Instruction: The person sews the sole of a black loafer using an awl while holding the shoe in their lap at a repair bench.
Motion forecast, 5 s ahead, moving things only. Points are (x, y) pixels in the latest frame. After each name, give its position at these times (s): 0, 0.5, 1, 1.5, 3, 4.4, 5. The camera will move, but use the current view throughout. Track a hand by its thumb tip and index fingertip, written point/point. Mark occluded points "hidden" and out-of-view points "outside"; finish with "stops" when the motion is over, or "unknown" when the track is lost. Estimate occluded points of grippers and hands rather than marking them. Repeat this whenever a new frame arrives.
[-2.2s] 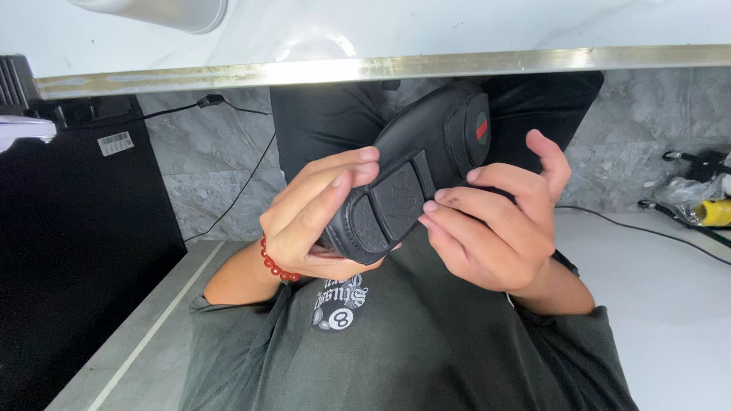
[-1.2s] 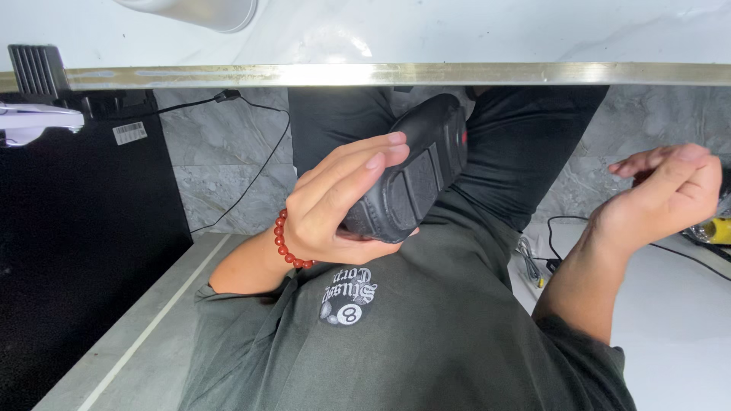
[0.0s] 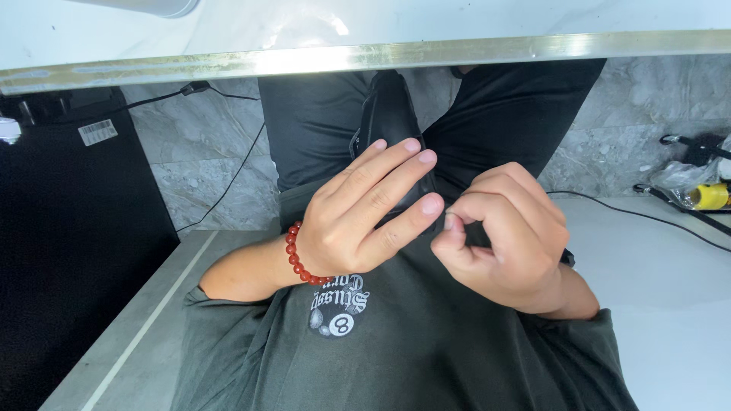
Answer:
black loafer: (392, 131) (403, 172) (394, 181) (400, 174) (467, 180) (482, 189) (504, 174)
left hand: (426, 210)/(442, 193) (416, 227)/(388, 173) (417, 232)/(364, 176) (385, 250)/(276, 199) (388, 232)/(393, 220) (376, 235)/(365, 214) (411, 287)/(388, 165)
right hand: (449, 204)/(462, 207) (684, 143)/(645, 171) (600, 114)/(584, 94) (561, 108)/(495, 76) (524, 180)/(602, 126) (522, 217)/(602, 193) (720, 55)/(615, 20)

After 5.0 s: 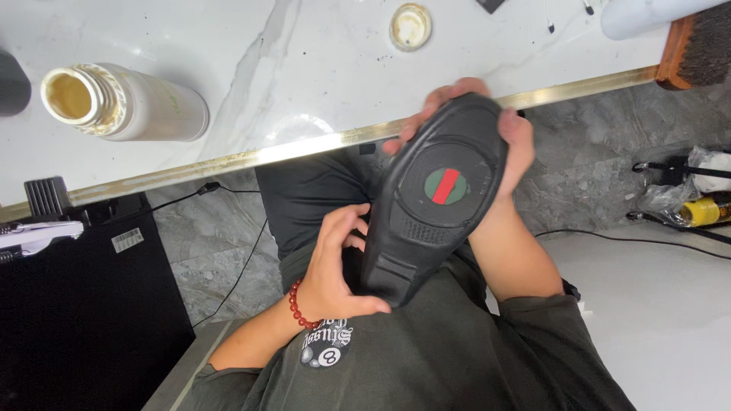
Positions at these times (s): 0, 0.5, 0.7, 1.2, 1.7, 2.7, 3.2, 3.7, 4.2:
black loafer: (432, 200) (349, 212) (342, 216) (342, 215) (343, 209) (358, 219) stops
wooden-handled awl: hidden hidden hidden hidden hidden (486, 319) (483, 342) (447, 362) (440, 362)
left hand: (390, 311)/(354, 209) (290, 198)/(335, 186) (285, 205)/(331, 191) (284, 204)/(325, 185) (283, 209)/(327, 181) (318, 257)/(348, 181) (321, 262)/(344, 180) (325, 259)/(339, 175) (323, 252)/(338, 177)
right hand: (526, 101)/(461, 91) (499, 123)/(501, 93) (648, 84)/(724, 72) outside outside (540, 370)/(551, 325) (509, 381)/(540, 352) (458, 395)/(477, 383) (459, 397)/(472, 389)

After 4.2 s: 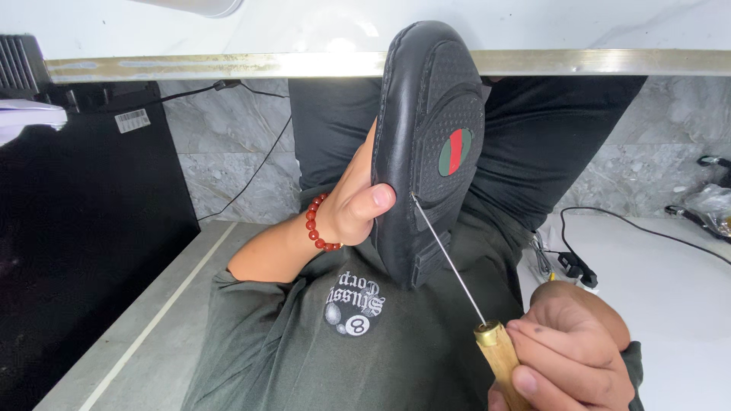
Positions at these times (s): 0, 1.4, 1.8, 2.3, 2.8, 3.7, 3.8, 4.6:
black loafer: (428, 154) (419, 152) (420, 152) (417, 151) (412, 151) (416, 166) (415, 165) (424, 165)
wooden-handled awl: (489, 333) (464, 300) (468, 301) (475, 304) (495, 298) (507, 322) (505, 320) (496, 321)
left hand: (390, 190)/(413, 100) (377, 211)/(399, 138) (382, 211)/(396, 130) (383, 210)/(395, 128) (380, 213)/(398, 129) (373, 234)/(401, 149) (374, 235)/(400, 148) (383, 230)/(403, 133)
right hand: (508, 374)/(523, 369) (460, 319)/(454, 307) (454, 306)/(458, 310) (452, 305)/(465, 310) (469, 317)/(491, 311) (513, 369)/(523, 335) (510, 370)/(521, 335) (484, 369)/(501, 324)

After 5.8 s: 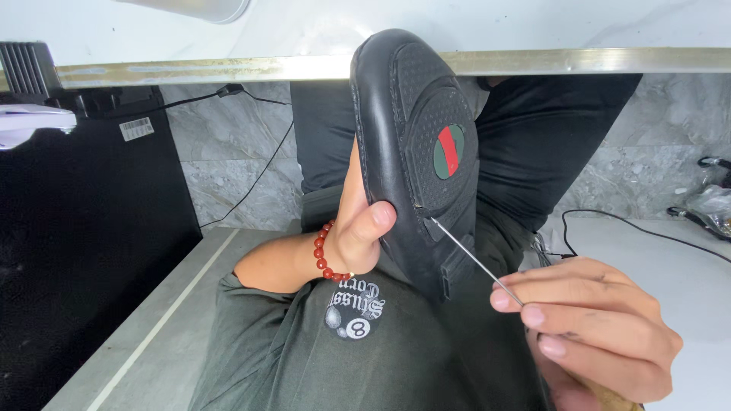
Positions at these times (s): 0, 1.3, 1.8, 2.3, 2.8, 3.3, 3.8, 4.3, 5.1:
wooden-handled awl: (530, 313) (499, 309) (490, 309) (488, 312) (482, 308) (483, 307) (482, 309) (490, 310) (502, 250)
left hand: (385, 210)/(385, 108) (393, 221)/(390, 117) (392, 221)/(390, 121) (387, 226)/(395, 129) (390, 223)/(396, 125) (396, 221)/(396, 122) (395, 223)/(395, 120) (395, 222)/(395, 117) (424, 228)/(411, 119)
right hand: (579, 398)/(558, 331) (514, 394)/(506, 331) (498, 393)/(503, 324) (494, 386)/(504, 330) (473, 385)/(488, 324) (471, 377)/(488, 320) (476, 386)/(489, 327) (481, 384)/(495, 331) (447, 198)/(467, 184)

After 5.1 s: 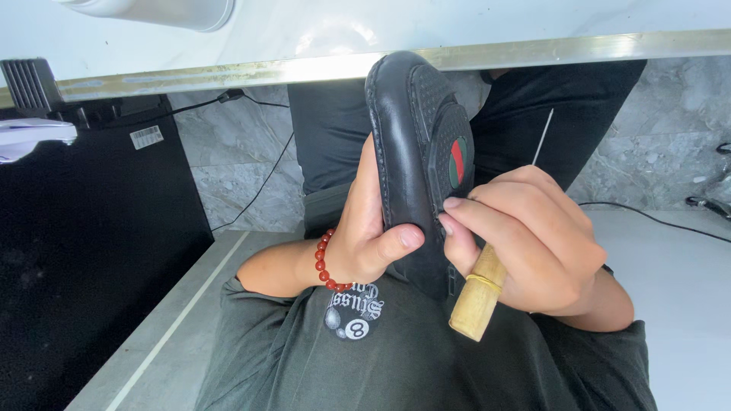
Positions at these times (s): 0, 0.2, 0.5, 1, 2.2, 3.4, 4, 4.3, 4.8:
black loafer: (419, 169) (420, 171) (394, 151) (382, 139) (421, 162) (424, 167) stops
wooden-handled awl: (493, 260) (497, 262) (626, 295) (616, 310) (563, 303) (579, 307) (586, 323) stops
left hand: (415, 237)/(402, 124) (412, 236)/(403, 125) (420, 245)/(373, 101) (385, 209)/(360, 97) (387, 215)/(411, 103) (382, 213)/(415, 109) (383, 210)/(414, 106) (385, 213)/(416, 111) (393, 211)/(418, 108)
right hand: (438, 206)/(456, 192) (449, 210)/(466, 202) (585, 261)/(595, 235) outside/(629, 292) (573, 349)/(563, 315) (518, 317)/(532, 291) (484, 318)/(497, 295) (477, 308)/(497, 293) (479, 282)/(501, 283)

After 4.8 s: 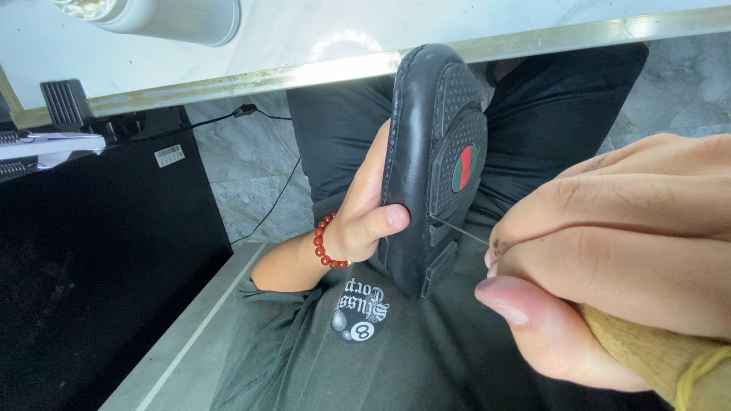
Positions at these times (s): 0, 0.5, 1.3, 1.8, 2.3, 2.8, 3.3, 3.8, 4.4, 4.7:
wooden-handled awl: (594, 314) (596, 308) (619, 272) (614, 273) (583, 281) (684, 265) (626, 257) (584, 230) (565, 167) (605, 178)
left hand: (402, 213)/(425, 114) (409, 212)/(433, 117) (408, 209)/(428, 115) (407, 210)/(427, 113) (413, 211)/(432, 114) (410, 208)/(425, 111) (414, 208)/(427, 111) (420, 211)/(424, 107) stops
right hand: (488, 276)/(510, 276) (482, 266)/(517, 265) (508, 233)/(545, 244) (500, 232)/(519, 236) (479, 232)/(527, 242) (556, 238)/(567, 244) (505, 207)/(529, 221) (474, 194)/(520, 204) (456, 180)/(428, 193) (492, 151)/(550, 178)

